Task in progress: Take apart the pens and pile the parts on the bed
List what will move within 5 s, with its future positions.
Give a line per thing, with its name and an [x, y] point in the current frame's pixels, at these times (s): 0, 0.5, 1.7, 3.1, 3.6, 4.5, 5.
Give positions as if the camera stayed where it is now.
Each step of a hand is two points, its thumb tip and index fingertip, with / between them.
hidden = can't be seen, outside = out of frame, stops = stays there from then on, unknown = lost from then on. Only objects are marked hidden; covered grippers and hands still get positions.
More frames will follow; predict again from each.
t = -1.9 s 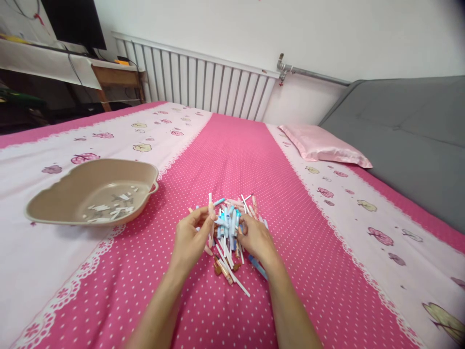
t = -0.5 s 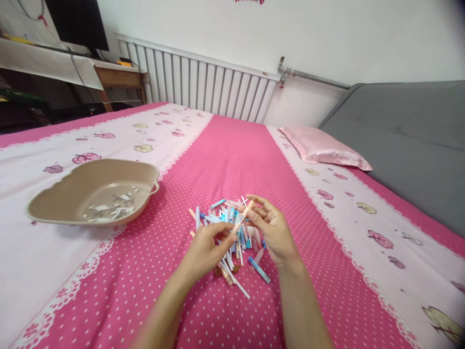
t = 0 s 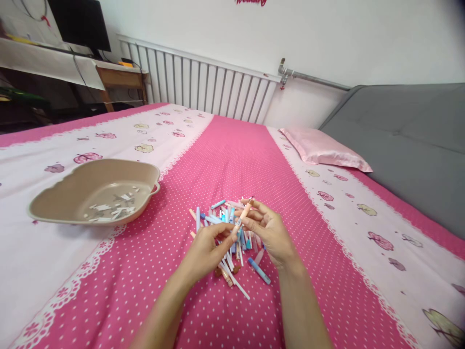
pale pink pen body with white refill: [235, 231] [236, 231] [236, 231] [238, 233] [237, 231] [231, 225] [218, 214]
peach pen barrel: [245, 212] [245, 212] [245, 214] [246, 215] [244, 218] [237, 212] [219, 199]
left hand: [238, 236]/[243, 232] [239, 235]/[244, 242] [239, 237]/[241, 240] [241, 238]/[244, 241] [240, 236]/[243, 240] [234, 230]/[227, 235] [225, 223]/[219, 223]
right hand: [244, 218]/[243, 202] [244, 219]/[241, 203] [246, 222]/[239, 202] [240, 227]/[238, 205] [241, 229]/[238, 207] [233, 229]/[234, 208] [240, 275]/[235, 263]

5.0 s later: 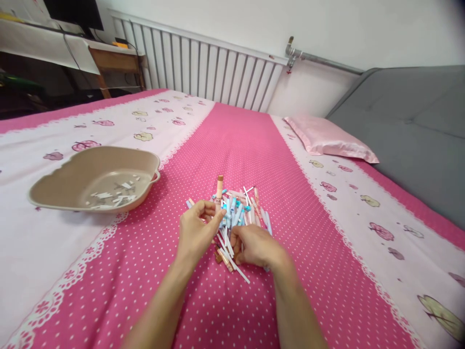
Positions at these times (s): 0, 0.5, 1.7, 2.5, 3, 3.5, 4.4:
pale pink pen body with white refill: [218, 203] [220, 204] [234, 214] [231, 212] [229, 210] [226, 206] [240, 196]
peach pen barrel: [219, 188] [221, 189] [245, 206] [246, 206] [242, 205] [233, 194] [238, 172]
brown pen end cap: hidden hidden [260, 194] [260, 197] [255, 199] [239, 182] [238, 156]
left hand: [225, 211]/[219, 212] [226, 212]/[222, 212] [232, 219]/[233, 218] [229, 215]/[228, 213] [226, 213]/[225, 211] [227, 214]/[227, 213] [226, 209]/[220, 199]
right hand: [240, 261]/[235, 250] [237, 254]/[233, 248] [264, 196]/[263, 189] [260, 202]/[263, 194] [262, 203]/[264, 194] [249, 207]/[254, 185] [238, 211]/[239, 208]

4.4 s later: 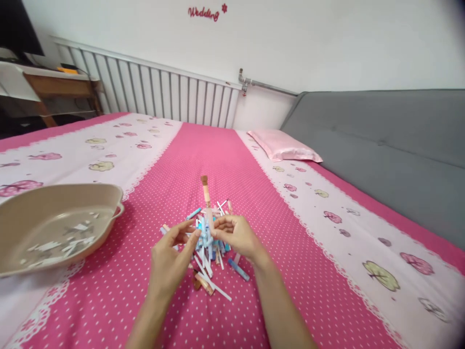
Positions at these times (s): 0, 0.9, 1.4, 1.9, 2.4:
pale pink pen body with white refill: [210, 217] [298, 213] [298, 214] [306, 214] [306, 214]
peach pen barrel: [206, 194] [292, 204] [291, 204] [296, 204] [296, 204]
brown pen end cap: [204, 180] [289, 197] [287, 197] [288, 199] hidden
left hand: [199, 232]/[193, 223] [192, 228]/[187, 224] [193, 229]/[187, 225] [191, 226]/[186, 222] outside
right hand: [211, 232]/[212, 228] [301, 220]/[304, 220] [302, 220]/[304, 220] [329, 267]/[343, 258] outside/[384, 334]

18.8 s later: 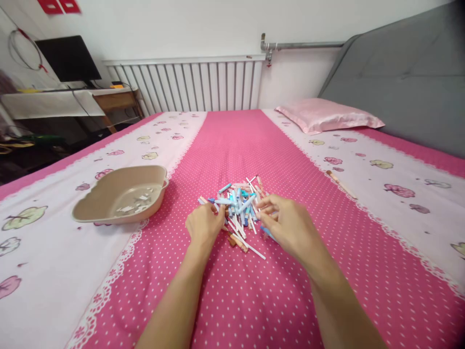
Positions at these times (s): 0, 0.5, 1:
white pen refill: [254, 250] [244, 241] [272, 210]
left hand: [224, 205]/[217, 213] [222, 215]/[220, 224] [226, 211]/[225, 214]
right hand: [262, 213]/[256, 209] [256, 241]/[249, 239] [273, 210]/[271, 211]

